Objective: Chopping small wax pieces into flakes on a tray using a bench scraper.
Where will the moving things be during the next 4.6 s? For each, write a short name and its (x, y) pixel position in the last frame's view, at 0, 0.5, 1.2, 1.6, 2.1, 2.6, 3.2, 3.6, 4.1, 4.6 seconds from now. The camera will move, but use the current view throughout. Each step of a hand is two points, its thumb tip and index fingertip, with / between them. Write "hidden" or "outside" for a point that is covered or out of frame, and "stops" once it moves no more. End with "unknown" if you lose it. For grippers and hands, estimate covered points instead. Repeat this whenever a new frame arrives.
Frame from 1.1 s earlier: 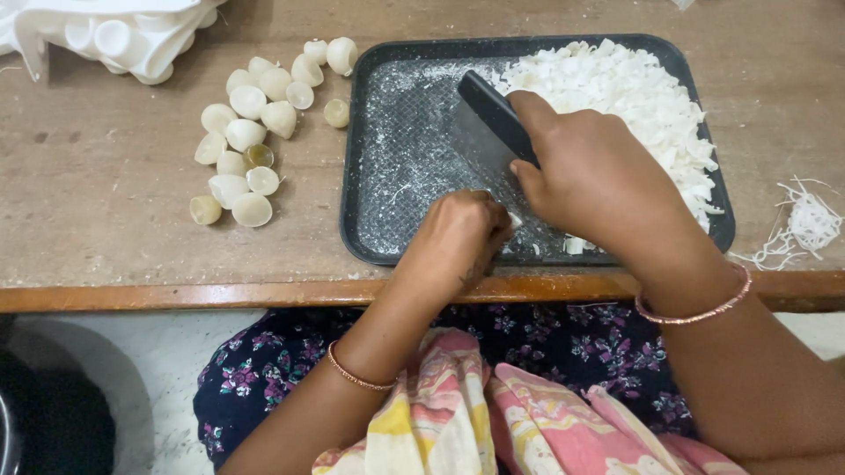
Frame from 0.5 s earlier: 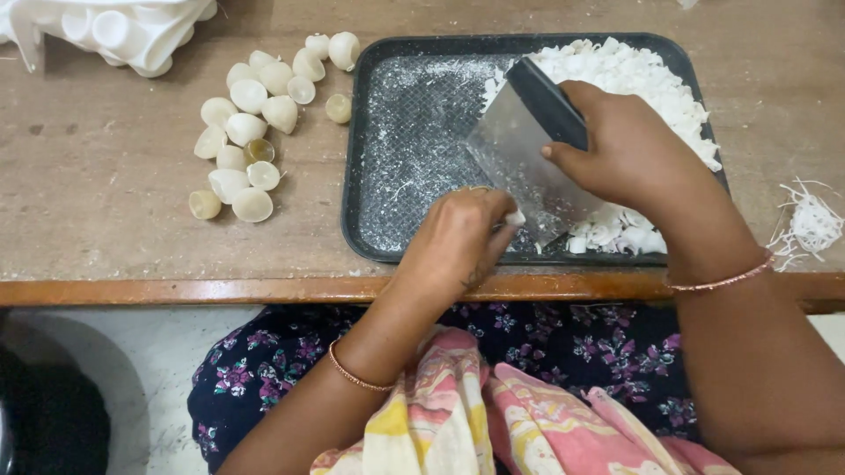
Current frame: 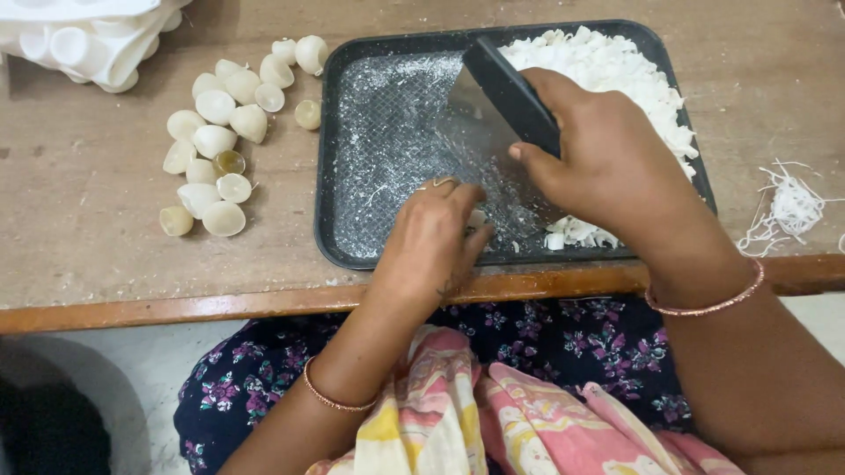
steel bench scraper with black handle: (499, 125) (472, 137) (462, 141) (437, 143) (423, 136) (432, 130) (453, 127) (491, 115) (455, 131) (429, 135)
left hand: (486, 227)/(478, 201) (477, 227)/(478, 221) (468, 231)/(465, 235) (468, 233)/(467, 230) (474, 229)/(470, 227) (474, 228)/(468, 231) (473, 229)/(473, 218) (484, 232)/(473, 219) (477, 230)/(478, 223) (472, 229)/(469, 228)
right hand: (517, 150)/(517, 89) (493, 168)/(490, 94) (492, 180)/(488, 106) (474, 181)/(466, 107) (456, 170)/(448, 99) (461, 159)/(452, 88) (476, 152)/(475, 87) (509, 135)/(515, 75) (482, 167)/(481, 92) (464, 170)/(460, 99)

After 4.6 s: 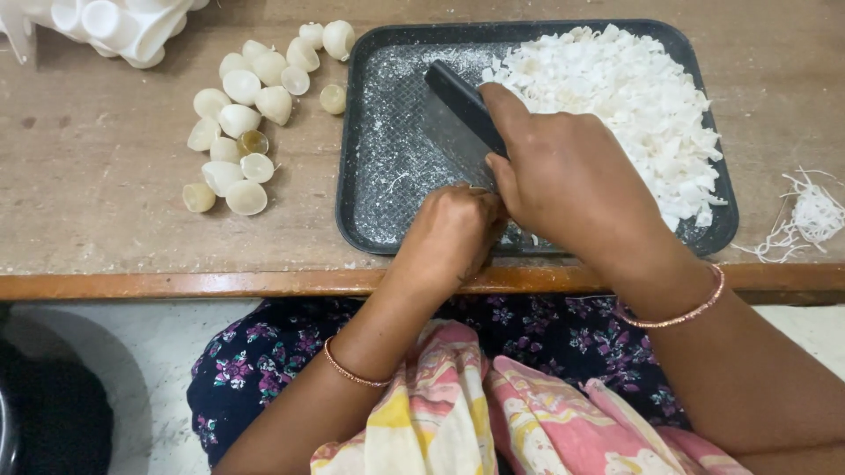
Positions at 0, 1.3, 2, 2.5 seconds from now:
steel bench scraper with black handle: (462, 124) (517, 114) (467, 122) (443, 129)
left hand: (494, 221)/(491, 221) (493, 214)/(504, 203) (491, 212)/(488, 215) (494, 213)/(480, 216)
right hand: (494, 160)/(495, 90) (536, 149)/(538, 76) (496, 161)/(500, 89) (474, 166)/(467, 95)

